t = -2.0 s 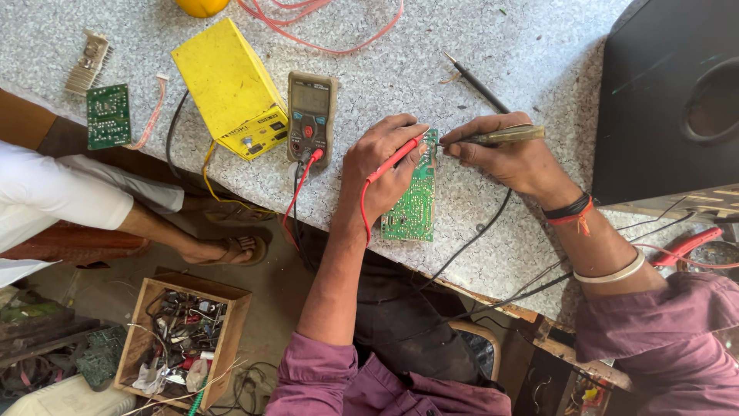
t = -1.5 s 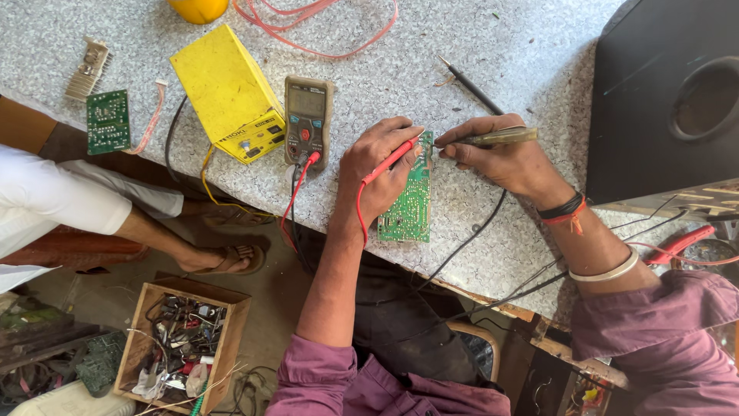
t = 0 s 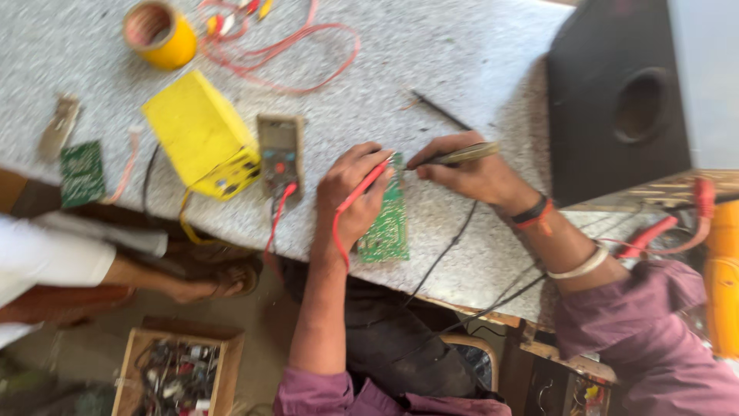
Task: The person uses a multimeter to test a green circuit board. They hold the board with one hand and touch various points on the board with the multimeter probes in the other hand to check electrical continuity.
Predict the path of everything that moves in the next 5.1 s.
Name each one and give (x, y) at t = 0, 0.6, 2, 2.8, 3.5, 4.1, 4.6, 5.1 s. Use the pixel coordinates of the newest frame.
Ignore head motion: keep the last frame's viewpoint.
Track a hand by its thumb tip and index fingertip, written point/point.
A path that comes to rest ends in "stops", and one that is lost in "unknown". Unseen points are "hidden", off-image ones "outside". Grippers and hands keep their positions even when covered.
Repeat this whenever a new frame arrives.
translucent tester screwdriver: (460, 155) (454, 163) (459, 161) (457, 154) (473, 142) hidden hidden hidden
small dark scraper blade: hidden hidden hidden hidden hidden (463, 150) (451, 146) (441, 164)
right hand: (422, 175)/(414, 168) (424, 182)/(417, 174) (422, 183)/(418, 174) (432, 156)/(435, 125) (478, 108)/(469, 88) (461, 121)/(446, 114) (439, 151)/(430, 136) (421, 164)/(415, 158)

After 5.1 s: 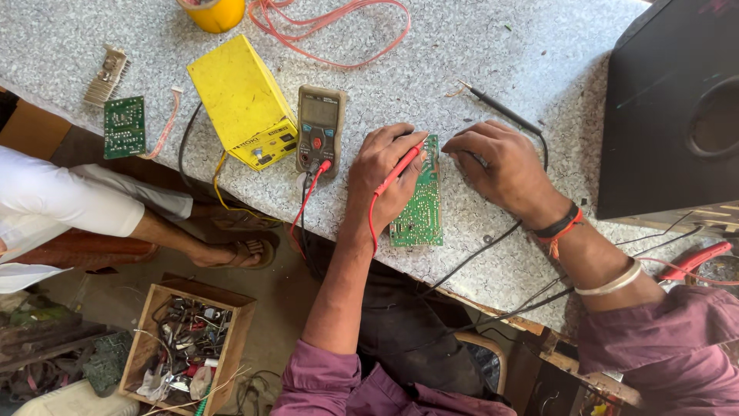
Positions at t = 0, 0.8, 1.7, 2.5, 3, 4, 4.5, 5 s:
small dark scraper blade: (477, 158) (468, 155) (465, 158) (465, 154) (465, 151) (459, 157) (458, 168) hidden

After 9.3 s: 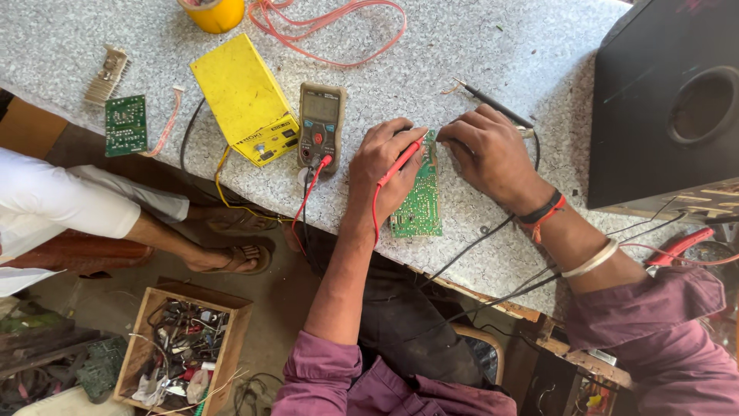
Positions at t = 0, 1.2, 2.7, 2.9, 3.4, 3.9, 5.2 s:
small dark scraper blade: (461, 146) (459, 141) (464, 147) (465, 156) (463, 161) hidden (465, 177)
right hand: (448, 143)/(443, 136) (445, 142)/(442, 135) (451, 150)/(446, 144) (453, 154)/(447, 146) (452, 162)/(448, 155) (446, 176)/(437, 141) (445, 186)/(455, 180)

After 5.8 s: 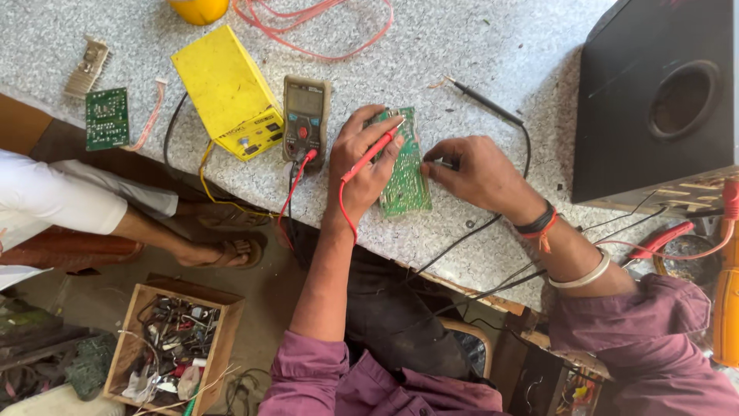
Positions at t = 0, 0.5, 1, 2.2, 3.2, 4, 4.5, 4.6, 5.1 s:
long green circuit board: (401, 165) (398, 159) (396, 158) (397, 163) (415, 161) (422, 155) (412, 173) (414, 178) (416, 185)
red multimeter probe: (371, 154) (374, 154) (373, 153) (359, 148) (369, 131) (370, 135) (375, 147) stops
small dark scraper blade: (443, 163) (443, 163) (443, 130) (440, 143) (456, 129) (468, 124) (447, 145) (445, 144) (435, 145)
left hand: (402, 139)/(397, 117) (403, 144)/(401, 121) (398, 142)/(396, 120) (385, 129)/(380, 108) (385, 123)/(379, 102) (392, 123)/(387, 101) (393, 133)/(392, 110) (394, 135)/(392, 111) (398, 141)/(399, 118)
right hand: (423, 172)/(427, 163) (424, 173)/(429, 166) (453, 127)/(442, 124) (427, 147)/(420, 136) (444, 139)/(440, 129) (447, 125)/(448, 120) (426, 152)/(424, 142) (423, 149)/(422, 137) (424, 145)/(414, 140)

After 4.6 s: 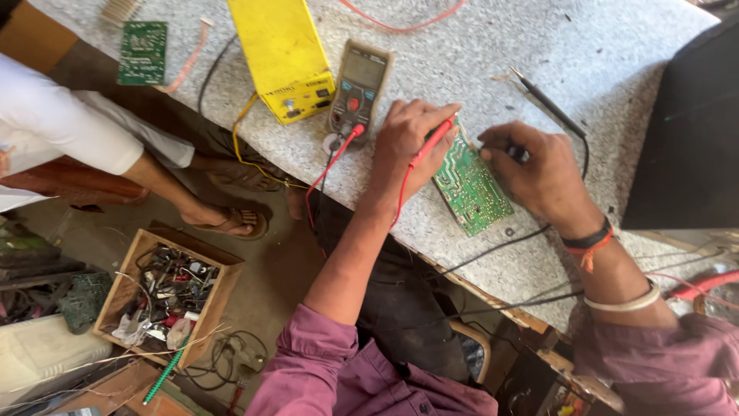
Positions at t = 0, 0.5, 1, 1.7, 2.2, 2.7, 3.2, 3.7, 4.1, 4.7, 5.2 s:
small dark scraper blade: (510, 150) (497, 149) (493, 150) (500, 160) (501, 158) (504, 157) (505, 161) (509, 161) (505, 158) stops
left hand: (456, 130)/(459, 104) (458, 137)/(465, 113) (457, 137)/(463, 116) stops
right hand: (485, 151)/(486, 138) (484, 147)/(475, 140) (479, 150)/(473, 144) (483, 157)/(478, 151) (486, 157)/(481, 148) (488, 157)/(482, 149) (491, 163)/(480, 154) (490, 166)/(481, 157) (489, 162)/(479, 153) (489, 158)/(478, 149) (485, 156)/(475, 149)

